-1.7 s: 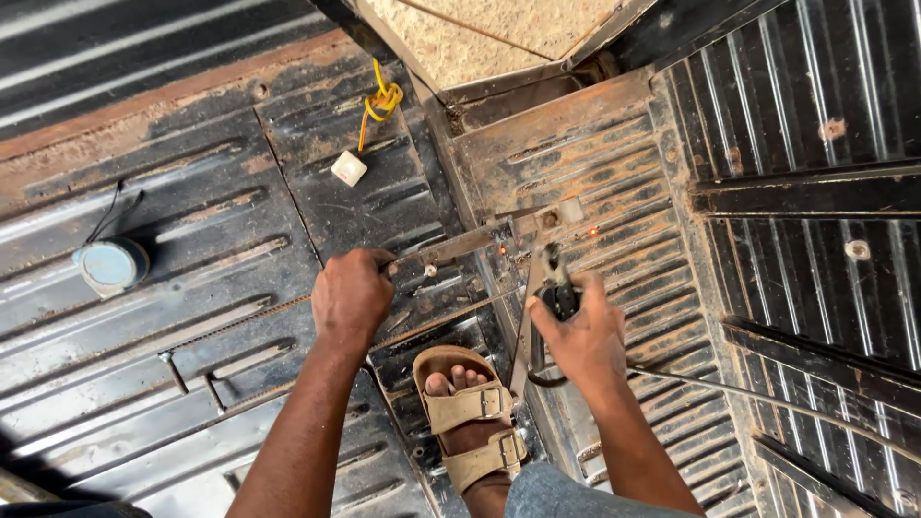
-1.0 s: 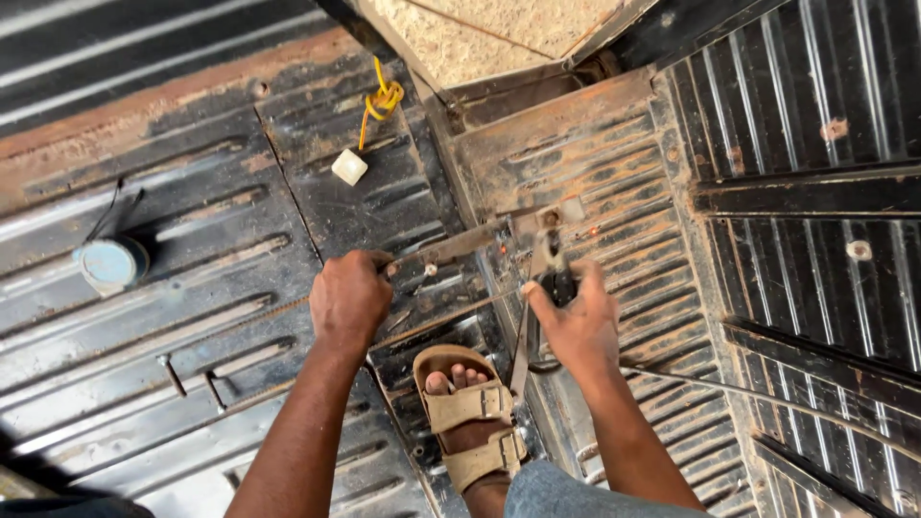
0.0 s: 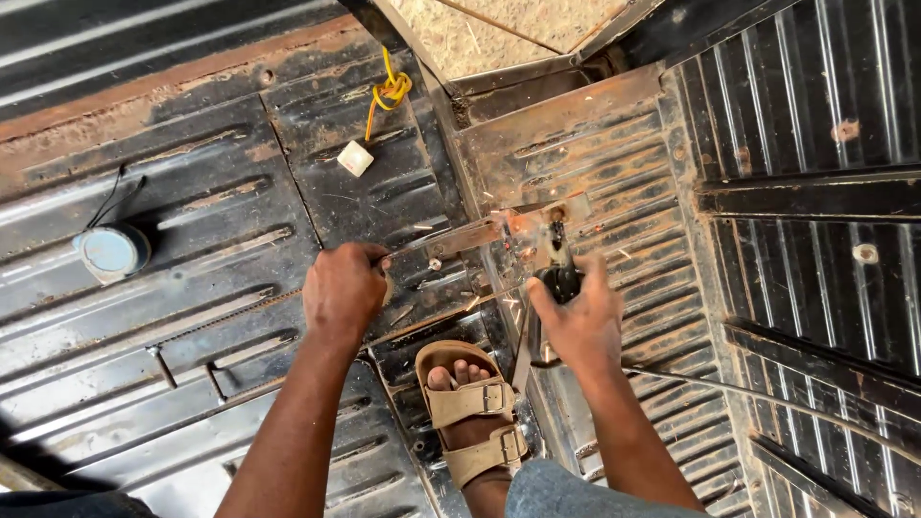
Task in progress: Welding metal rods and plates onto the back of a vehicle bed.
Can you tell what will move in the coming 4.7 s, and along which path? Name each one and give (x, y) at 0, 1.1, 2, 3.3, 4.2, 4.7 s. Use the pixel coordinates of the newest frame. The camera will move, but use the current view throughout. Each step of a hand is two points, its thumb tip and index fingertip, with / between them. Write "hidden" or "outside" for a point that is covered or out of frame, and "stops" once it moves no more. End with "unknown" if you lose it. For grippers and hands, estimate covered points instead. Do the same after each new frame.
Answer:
black electrode holder with cable: (561, 273) (553, 279) (554, 270) (544, 267) (721, 267) (622, 280)
thin rebar rod with L-shaped end: (328, 281) (327, 274) (327, 264) (324, 265) (361, 209) (330, 270)
left hand: (384, 260)/(387, 254) (387, 252)/(385, 250) (379, 251)/(382, 239) (384, 244)/(381, 242) (406, 220)/(391, 223) (325, 257)/(330, 257)
right hand: (532, 283)/(561, 271) (526, 292)/(557, 278) (531, 284)/(549, 261) (518, 283)/(544, 251) (689, 273)/(719, 258) (586, 290)/(622, 264)

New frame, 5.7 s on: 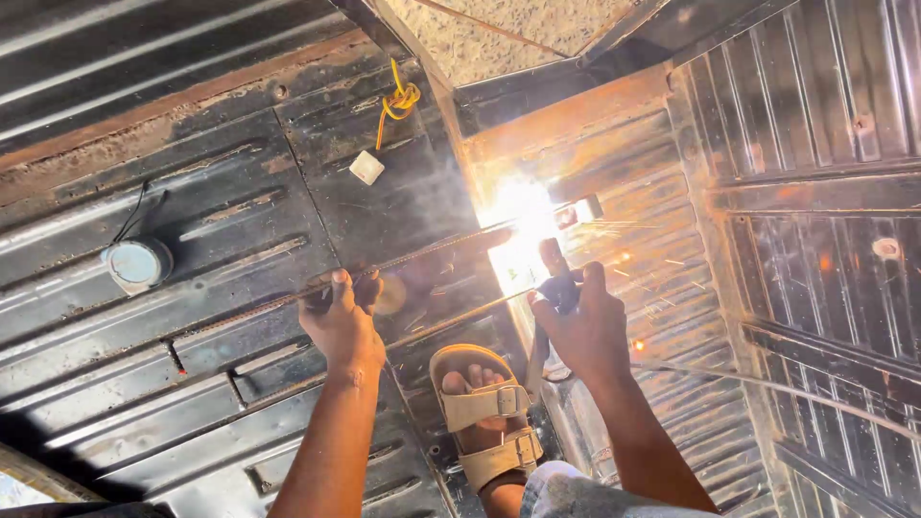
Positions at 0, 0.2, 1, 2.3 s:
black electrode holder with cable: (560, 283) (561, 284) (558, 286) (598, 280)
left hand: (339, 272)/(336, 275) (340, 273)/(339, 275) (340, 276)/(335, 280) (334, 268)/(317, 276)
right hand: (533, 297)/(570, 285) (533, 298)/(570, 285) (530, 298)/(566, 281) (573, 289)/(597, 278)

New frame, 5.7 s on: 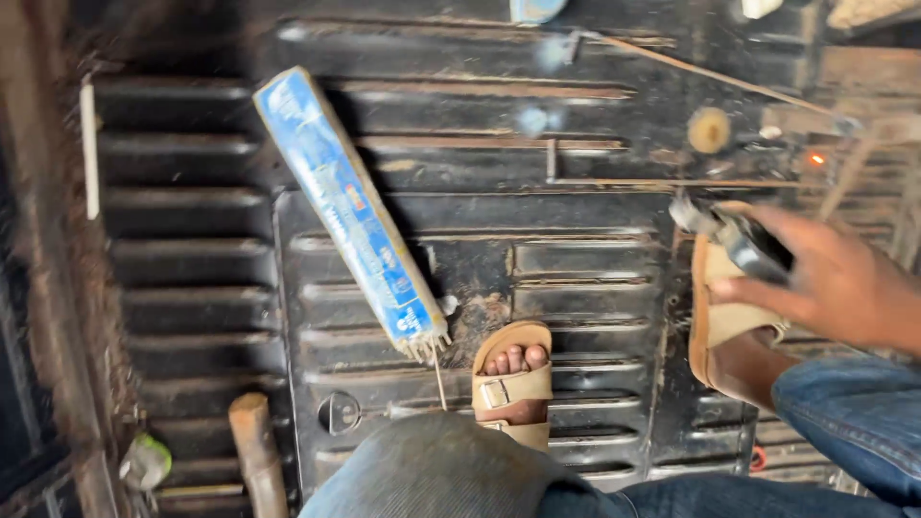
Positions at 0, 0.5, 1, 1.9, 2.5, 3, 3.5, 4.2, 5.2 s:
black electrode holder with cable: (745, 242) (777, 333) (741, 318) (874, 416) outside outside outside outside (868, 513)
thin rebar rod with L-shaped end: (712, 75) (712, 75) (712, 75) (712, 75) (758, 184) (828, 134) (594, 195) (597, 199) (602, 202)
long welding electrode: hidden (488, 345) (546, 332) (740, 285) outside outside outside (866, 327) (787, 334)
right hand: (712, 296)/(719, 240) (739, 367)/(761, 296) (718, 358)/(742, 298) (886, 464)/(834, 409) unknown

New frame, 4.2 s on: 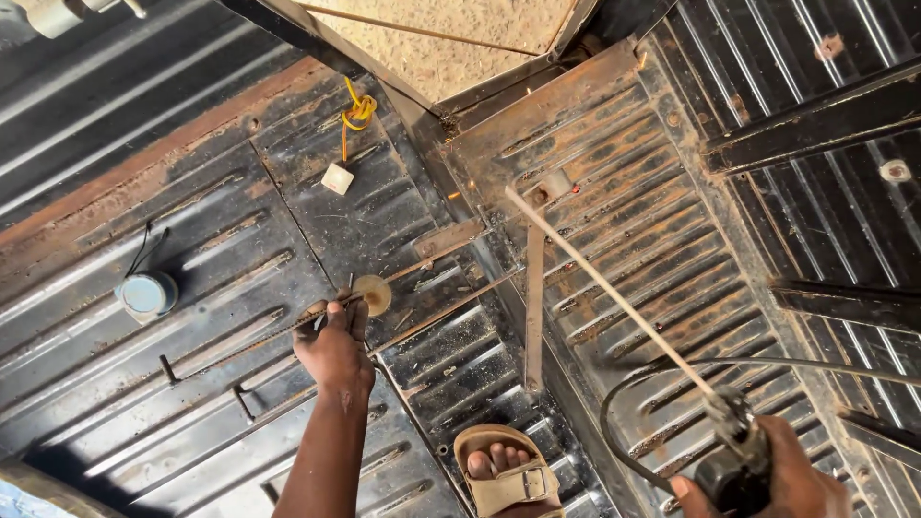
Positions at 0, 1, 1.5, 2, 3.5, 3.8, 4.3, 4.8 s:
black electrode holder with cable: (737, 460) (722, 471) (727, 462) (752, 479) (759, 477) (761, 476) (725, 458) (770, 479)
long welding electrode: (610, 292) (586, 316) (600, 309) (605, 327) (613, 326) (612, 326) (599, 311) (628, 334)
right hand: (684, 468)/(723, 425) (687, 478)/(722, 441) (687, 487)/(720, 438) (751, 501)/(757, 447) (763, 496)/(766, 450) (764, 502)/(766, 450) (677, 474)/(712, 433) (781, 499)/(783, 453)

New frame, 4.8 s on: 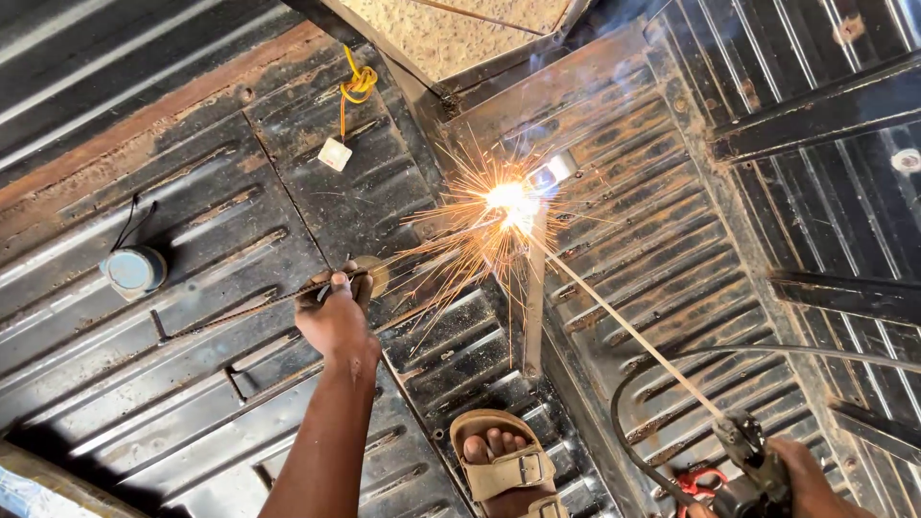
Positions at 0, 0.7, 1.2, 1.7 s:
thin rebar rod with L-shaped end: (331, 282) (341, 279) (344, 276) (349, 274)
long welding electrode: (622, 321) (637, 310) (623, 326) (628, 327)
left hand: (338, 277)/(328, 274) (343, 275)/(335, 273) (350, 270)/(344, 267) (353, 268)/(347, 267)
right hand: (760, 487)/(766, 444) (765, 485)/(776, 445) (742, 488)/(751, 462) (751, 507)/(770, 459)

